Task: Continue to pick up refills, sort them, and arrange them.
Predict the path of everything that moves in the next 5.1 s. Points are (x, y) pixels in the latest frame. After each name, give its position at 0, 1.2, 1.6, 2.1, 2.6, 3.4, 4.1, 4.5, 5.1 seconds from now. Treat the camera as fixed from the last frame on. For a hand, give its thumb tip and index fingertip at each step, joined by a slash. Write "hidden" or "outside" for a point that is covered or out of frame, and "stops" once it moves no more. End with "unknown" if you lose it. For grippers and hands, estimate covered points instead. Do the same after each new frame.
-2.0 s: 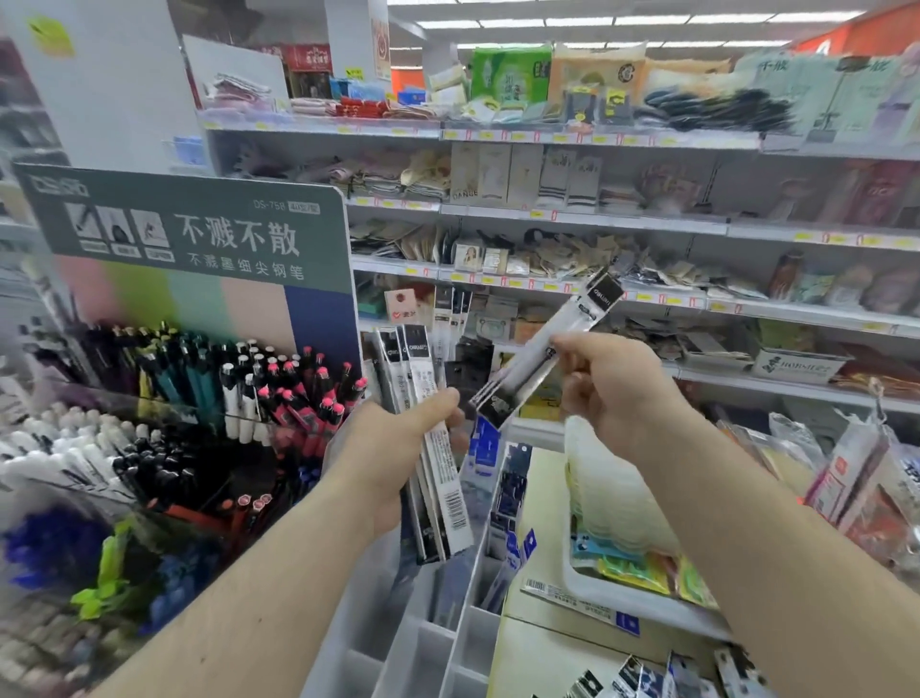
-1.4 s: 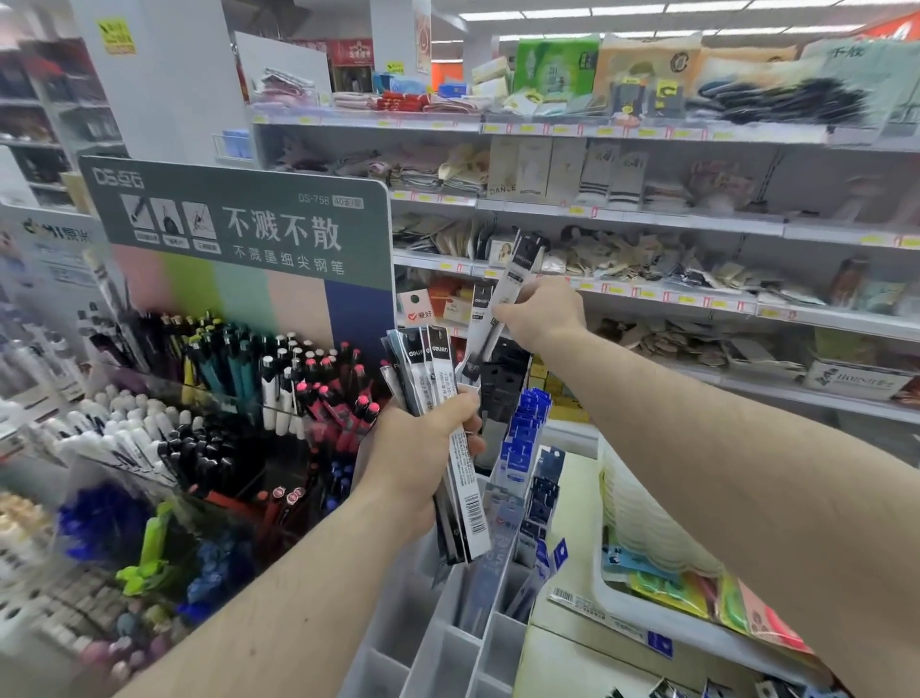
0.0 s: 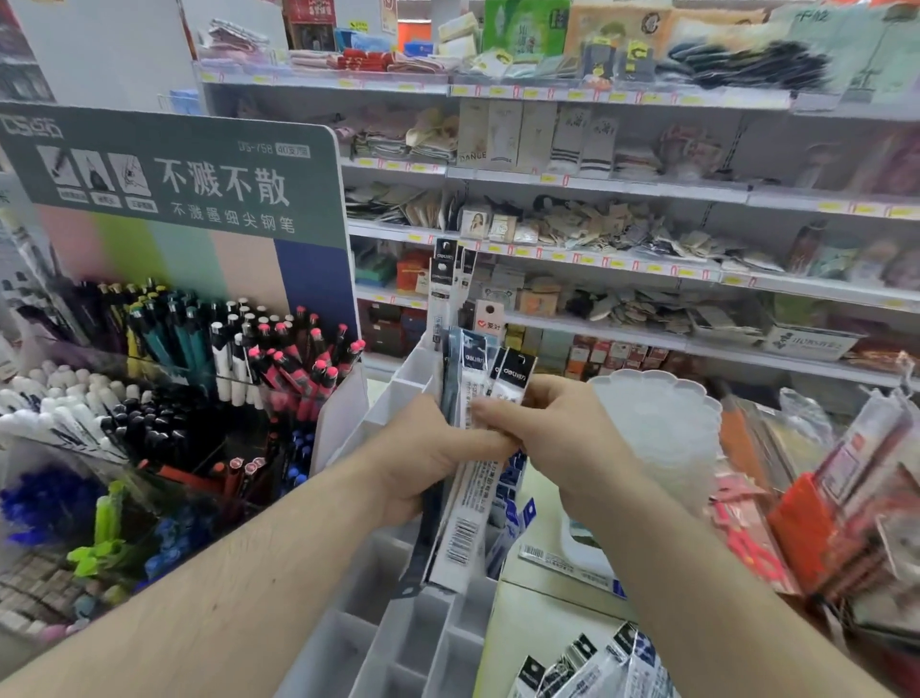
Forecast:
bundle of assorted refill packs: (467, 453) (462, 453) (467, 447) (467, 442) (481, 439) (481, 431) (478, 426) (486, 426) (469, 449)
small bunch of black-and-white refill packs: hidden (528, 508) (520, 513) (537, 477) (573, 399) (598, 418) (585, 405) (550, 417) (550, 405)
left hand: (513, 451)/(523, 427) (506, 412)/(509, 407) (510, 416)/(516, 402) (555, 442)/(506, 431) (522, 470)/(527, 432) (520, 449)/(527, 413) (515, 461)/(521, 421) (526, 463)/(516, 416) (524, 427)/(520, 421)
right hand: (470, 404)/(487, 419) (505, 417)/(496, 424) (514, 421)/(501, 422) (565, 404)/(559, 417) (563, 362)/(552, 386) (567, 421)/(563, 416) (572, 362)/(544, 397) (542, 393)/(518, 385) (549, 382)/(527, 387)

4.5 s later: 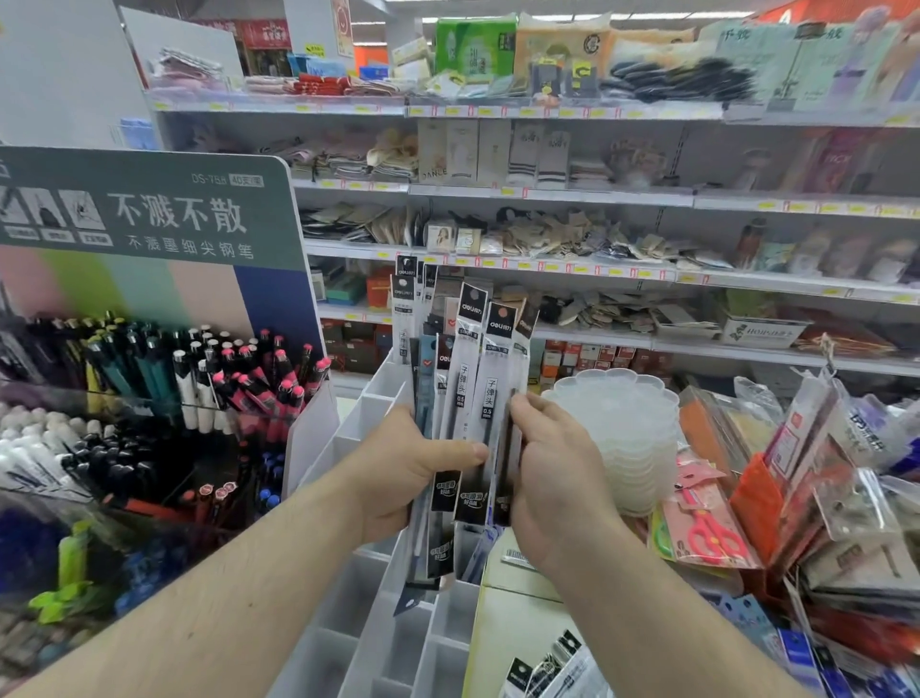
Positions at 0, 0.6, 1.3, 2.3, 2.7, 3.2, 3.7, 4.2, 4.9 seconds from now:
bundle of assorted refill packs: (453, 432) (437, 456) (442, 447) (375, 406) (375, 406) (379, 407) (379, 406) (378, 405) (405, 434)
small bunch of black-and-white refill packs: (512, 417) (511, 406) (509, 402) (456, 289) (417, 300) (408, 291) (406, 294) stops
black-and-white refill pack: hidden hidden hidden (387, 411) (388, 404) (392, 409) (393, 408) (393, 408) (435, 416)
left hand: (492, 464)/(481, 420) (486, 429)/(485, 424) (493, 439)/(498, 413) (407, 356)/(404, 371) (409, 362)/(404, 371) (411, 368)/(411, 369) (411, 370)/(410, 370) (412, 371)/(410, 370) (431, 397)/(462, 394)
right hand: (503, 396)/(479, 390) (509, 384)/(488, 391) (501, 378)/(478, 381) (434, 288)/(443, 299) (398, 311)/(412, 304) (412, 329)/(423, 328) (415, 296)/(410, 293) (423, 307)/(416, 302) (433, 366)/(452, 389)

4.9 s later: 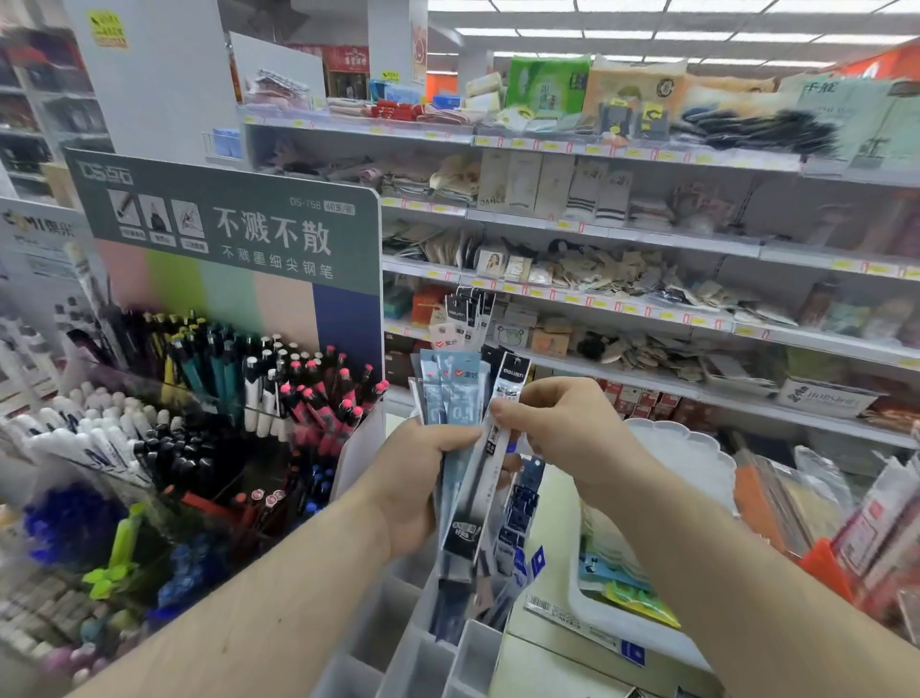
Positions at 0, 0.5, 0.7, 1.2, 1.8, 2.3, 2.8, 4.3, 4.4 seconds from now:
bundle of assorted refill packs: (454, 468) (422, 449) (424, 447) (449, 443) (543, 494) (565, 505) (552, 510) (526, 469) (523, 463)
black-and-white refill pack: (486, 453) (514, 312) (478, 328) (472, 320) hidden hidden hidden hidden hidden
dark blue refill pack: hidden hidden hidden hidden hidden (553, 553) (548, 547) (635, 589) (633, 568)
light blue refill packs: hidden hidden hidden hidden hidden (619, 481) (607, 490) (644, 483) (653, 484)
left hand: (484, 433)/(516, 435) (439, 418)/(455, 431) (441, 417)/(461, 429) (468, 417)/(489, 412) (580, 441)/(589, 463) (580, 484)/(594, 492) (583, 473)/(581, 491) (589, 482)/(570, 480) (570, 481)/(562, 473)
right hand: (489, 401)/(507, 428) (521, 292)/(523, 299) (480, 307)/(484, 319) (471, 346)/(464, 348) (545, 488)/(577, 465) (593, 497)/(603, 480) (578, 505)/(588, 499) (589, 510)/(603, 527) (596, 490)/(598, 513)

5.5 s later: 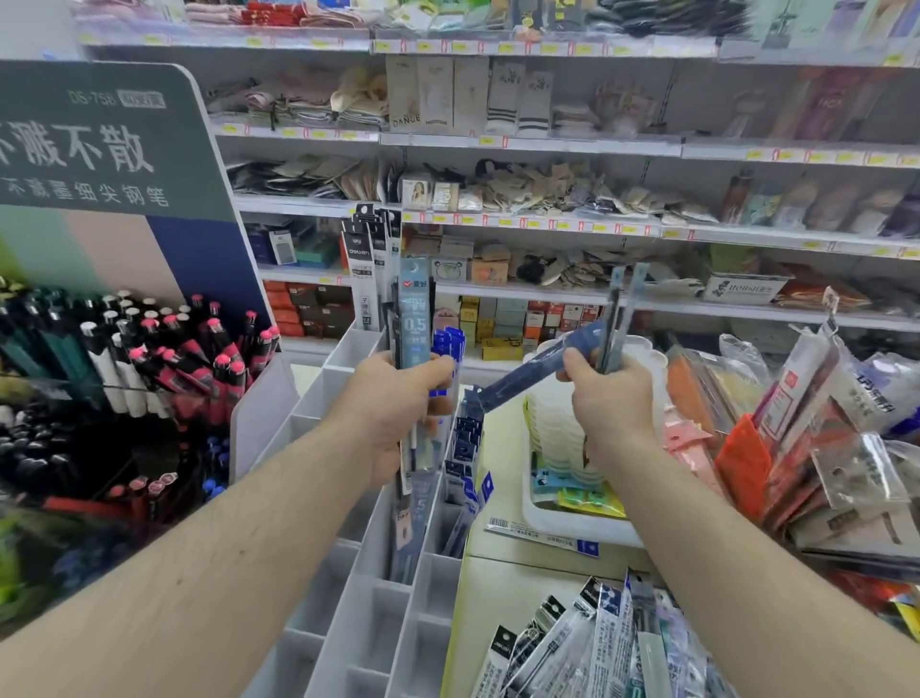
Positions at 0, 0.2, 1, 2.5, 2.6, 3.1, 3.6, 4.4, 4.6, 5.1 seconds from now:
bundle of assorted refill packs: (411, 386) (416, 388) (427, 405) (465, 374) (464, 373) (459, 424) (461, 422) (481, 371) (489, 377) (457, 390)
dark blue refill pack: (539, 367) (492, 391) hidden hidden hidden hidden hidden hidden hidden hidden
light blue refill packs: (614, 345) (534, 352) (477, 385) (525, 380) (522, 377) (521, 379) (541, 386) (509, 347) (525, 353) (547, 355)
black refill pack: hidden hidden hidden hidden hidden hidden hidden (564, 422) (586, 414) (579, 418)
left hand: (451, 359)/(444, 361) (447, 365)/(449, 374) (440, 399)/(456, 380) (469, 379)/(479, 366) (470, 386)/(480, 375) (522, 405)/(525, 375) (506, 389)/(525, 384) (511, 404)/(496, 369) (519, 416)/(508, 380) (506, 378)/(505, 375)
right hand: (571, 348)/(569, 360) (515, 362)/(516, 369) (484, 425)/(485, 432) (521, 365)/(499, 367) (514, 362)/(499, 360) (513, 361)/(498, 355) (531, 365)/(529, 379) (566, 342)/(550, 358) (545, 346)/(544, 355) (532, 358)/(555, 375)

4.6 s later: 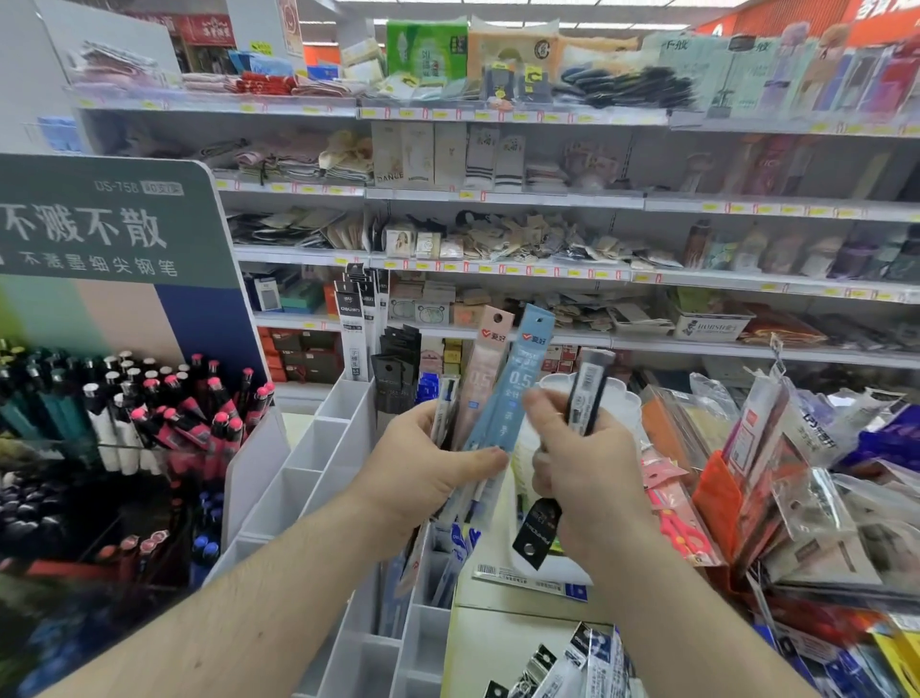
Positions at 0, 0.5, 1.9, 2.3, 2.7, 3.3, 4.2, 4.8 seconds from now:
bundle of assorted refill packs: (474, 425) (445, 438) (367, 398) (385, 416) (387, 423) (405, 451) (349, 446) (361, 454)
light blue refill packs: (506, 403) (525, 407) (434, 522) (400, 585) (398, 589) (368, 631) stops
light blue refill pack: hidden hidden (391, 366) (404, 384) (411, 390) (438, 421) (422, 541) (401, 560)
black refill pack: (565, 458) (559, 462) (481, 507) (417, 564) (417, 571) (529, 458) (491, 532) (418, 566)
black refill pack: hidden hidden (347, 423) (369, 439) (372, 446) (384, 475) (347, 434) (362, 437)
left hand: (503, 461)/(492, 427) (490, 425)/(489, 421) (387, 379)/(399, 381) (398, 403)/(418, 397) (405, 411)/(425, 406) (432, 435)/(452, 425) (367, 395)/(388, 392) (387, 406)/(408, 401)
right hand: (525, 395)/(524, 402) (514, 405)/(535, 421) (432, 515)/(450, 542) (376, 580)/(408, 609) (379, 590)/(408, 609) (469, 398)/(473, 412) (434, 524)/(442, 552) (393, 574)/(416, 608)

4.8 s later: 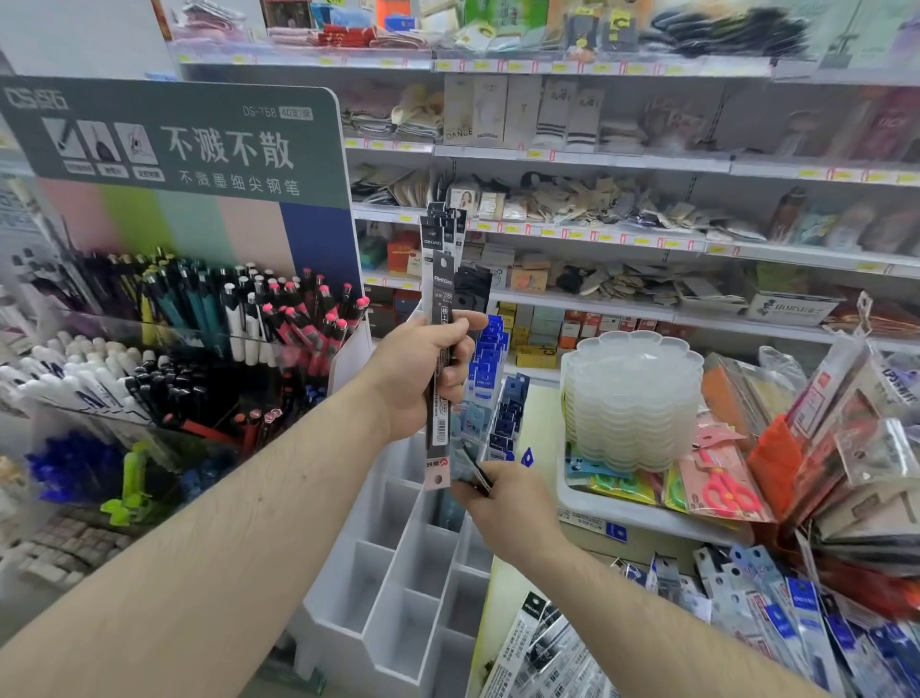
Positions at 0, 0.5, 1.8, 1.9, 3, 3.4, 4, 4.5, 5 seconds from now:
bundle of assorted refill packs: (438, 367) (443, 374) (447, 373) (458, 371) (461, 411) (448, 404) (440, 405) (455, 415) (441, 401)
black refill pack: (477, 475) (571, 447) (575, 462) (573, 448) (576, 438) (655, 395) (588, 396) (540, 380) (552, 309)
black refill pack: (440, 353) (444, 360) (445, 359) (459, 357) (529, 401) (575, 376) (527, 314) (530, 380) (552, 309)
left hand: (463, 327)/(482, 324) (457, 346)/(489, 326) (454, 346)/(483, 327) (472, 343)/(498, 327) (530, 349)/(532, 376) (506, 359)/(493, 347) (491, 360)/(487, 346) (513, 408)/(535, 381) (485, 353)/(496, 339)
right hand: (455, 480)/(474, 506) (513, 422)/(519, 438) (527, 423)/(524, 423) (528, 405)/(524, 402) (559, 438)/(527, 426) (653, 377)/(624, 389) (568, 364)/(565, 345) (586, 367)/(554, 371) (559, 347)/(564, 349)

